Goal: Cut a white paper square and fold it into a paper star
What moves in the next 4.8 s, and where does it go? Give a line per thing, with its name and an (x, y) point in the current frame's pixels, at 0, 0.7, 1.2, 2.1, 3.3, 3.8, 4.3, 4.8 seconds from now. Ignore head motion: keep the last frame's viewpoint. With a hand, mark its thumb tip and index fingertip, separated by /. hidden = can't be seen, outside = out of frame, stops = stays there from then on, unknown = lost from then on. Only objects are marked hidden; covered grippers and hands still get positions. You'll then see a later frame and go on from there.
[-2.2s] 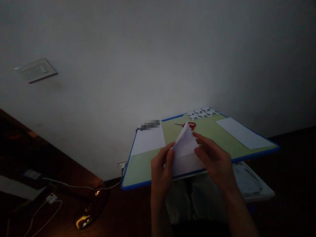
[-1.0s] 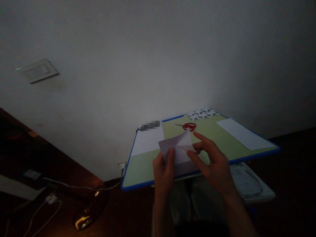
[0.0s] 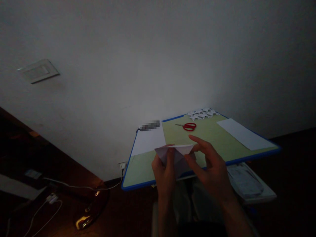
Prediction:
folded white paper: (177, 158) (178, 160) (181, 160) (182, 160) (185, 159) (186, 158) (188, 159) (190, 173)
left hand: (171, 148)/(173, 147) (175, 150)/(170, 145) (179, 150)/(171, 142) (183, 155)/(177, 142) (179, 153)/(179, 149) (181, 155)/(181, 149) (182, 155)/(186, 153) (182, 154)/(183, 150)
right hand: (187, 155)/(189, 138) (188, 153)/(183, 148) (190, 151)/(186, 149) (186, 153)/(183, 144) (188, 157)/(182, 145) (190, 160)/(189, 150) (197, 153)/(191, 153) (191, 151)/(189, 151)

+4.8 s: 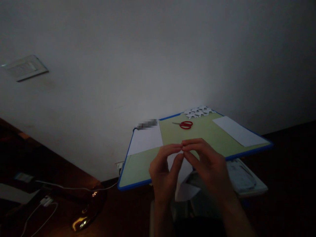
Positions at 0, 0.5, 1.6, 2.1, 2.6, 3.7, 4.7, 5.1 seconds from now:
folded white paper: (184, 172) (187, 188) (186, 190) (181, 161) (180, 161) (177, 156) (184, 168) (186, 174)
left hand: (176, 154)/(177, 150) (178, 180)/(179, 182) (173, 181)/(171, 178) (172, 154)/(171, 147) (172, 154)/(170, 150) (172, 152)/(170, 139) (185, 162)/(185, 158) (189, 168)/(193, 165)
right hand: (185, 150)/(183, 150) (198, 183)/(195, 177) (196, 182)/(199, 161) (185, 146)/(195, 126) (183, 156)/(189, 131) (200, 145)/(199, 147) (189, 157)/(188, 159) (194, 163)/(195, 168)

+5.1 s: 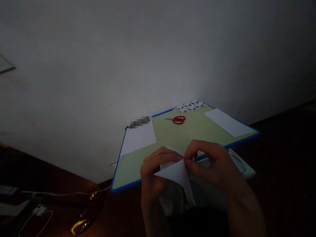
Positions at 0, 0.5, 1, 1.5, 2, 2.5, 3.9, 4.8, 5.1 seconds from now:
folded white paper: (177, 172) (174, 162) (172, 155) (172, 155) (173, 153) (178, 151) (176, 158) (176, 162) (174, 152)
left hand: (180, 166)/(183, 163) (174, 158)/(173, 155) (173, 156)/(168, 145) (170, 158)/(169, 149) (169, 154)/(171, 147) (178, 154)/(180, 143) (171, 153)/(174, 154) (174, 156)/(178, 155) (178, 156)/(177, 154)
right hand: (185, 160)/(186, 166) (180, 157)/(178, 157) (179, 151)/(176, 149) (180, 147)/(174, 147) (181, 150)/(174, 143) (185, 147)/(177, 138) (180, 152)/(177, 153) stops

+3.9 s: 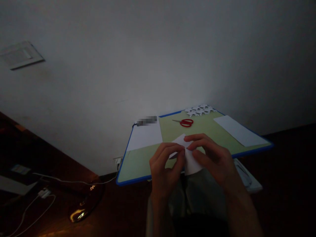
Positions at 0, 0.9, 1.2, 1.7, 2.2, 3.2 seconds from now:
folded white paper: (188, 157) (188, 161) (186, 151) (186, 147) (186, 157) (191, 153)
left hand: (183, 151)/(186, 152) (186, 155)/(191, 154) (189, 155)/(190, 153) (187, 155)/(188, 156) (180, 151)/(180, 152) (186, 157)/(186, 162)
right hand: (193, 152)/(190, 152) (189, 153)/(190, 152) (190, 153)/(192, 151) (189, 154)/(190, 156) (189, 151)/(190, 153) (187, 159)/(185, 157)

